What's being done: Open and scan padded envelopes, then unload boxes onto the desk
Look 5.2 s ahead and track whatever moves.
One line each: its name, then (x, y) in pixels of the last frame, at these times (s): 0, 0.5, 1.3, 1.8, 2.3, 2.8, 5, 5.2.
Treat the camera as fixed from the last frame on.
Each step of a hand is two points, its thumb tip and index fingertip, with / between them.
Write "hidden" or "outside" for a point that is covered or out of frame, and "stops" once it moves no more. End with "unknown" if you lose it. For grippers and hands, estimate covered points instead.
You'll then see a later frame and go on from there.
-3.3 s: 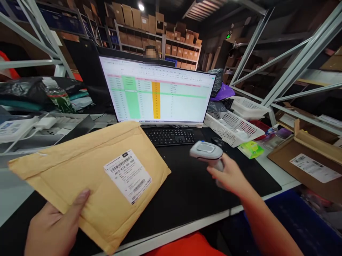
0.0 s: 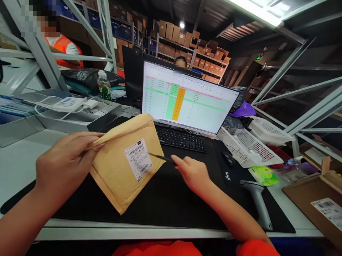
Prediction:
yellow padded envelope: (127, 161) (126, 164) (124, 168) (126, 186) (125, 185) (129, 200) (106, 144) (106, 144)
slim black utility knife: (163, 158) (201, 130) (207, 161) stops
flat glossy tan product package: hidden hidden hidden (124, 166) (126, 171) (127, 183) (178, 126) (169, 133)
right hand: (181, 166)/(174, 157) (207, 143)/(204, 134) (135, 155)/(125, 149) (136, 191)/(148, 181) (143, 167)/(147, 167) (146, 170)/(148, 164) (204, 135)/(203, 137) (197, 140)/(195, 143)

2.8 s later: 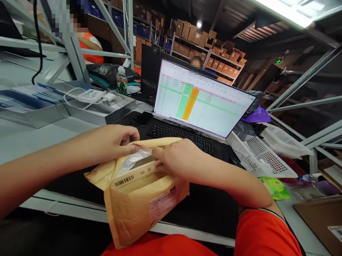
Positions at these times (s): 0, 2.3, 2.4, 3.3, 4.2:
yellow padded envelope: (140, 191) (124, 136) stops
flat glossy tan product package: (139, 174) (189, 125) (179, 131) (158, 142) (150, 147)
right hand: (156, 164)/(159, 159) (215, 136)/(212, 139) (207, 141)/(204, 144) (182, 161)/(180, 152) (256, 184)/(263, 183)

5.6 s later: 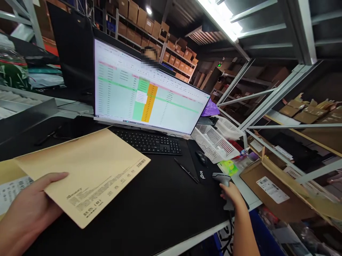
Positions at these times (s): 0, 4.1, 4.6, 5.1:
flat glossy tan product package: (85, 173) hidden hidden (72, 172)
right hand: (220, 183)/(220, 185) (177, 151)/(170, 147) (198, 153)/(200, 149) (199, 157)/(201, 152)

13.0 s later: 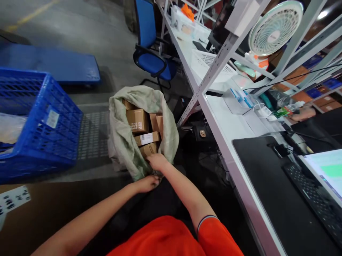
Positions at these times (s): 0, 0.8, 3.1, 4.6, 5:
cardboard box with large white label: (160, 124) (166, 128) (293, 186) (317, 197) (325, 198)
taped cardboard box with end label: (147, 139) (147, 139) (203, 122) (284, 130) (284, 130)
green woven sack: (142, 132) (135, 137) (226, 158) stops
left hand: (160, 184)/(161, 177) (129, 169)/(122, 163) (187, 118)/(183, 110) (277, 183)/(266, 171) (283, 202)/(278, 170)
right hand: (151, 162)/(147, 160) (168, 144)/(173, 135) (281, 200)/(278, 194) (294, 213)/(295, 198) unknown

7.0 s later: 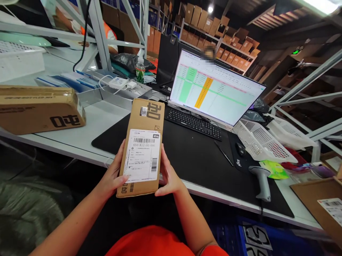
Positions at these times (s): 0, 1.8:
cardboard box with large white label: (142, 148) (147, 137)
left hand: (128, 172)/(126, 142) (147, 129)/(146, 126)
right hand: (151, 198)/(160, 146) (180, 166)/(183, 147)

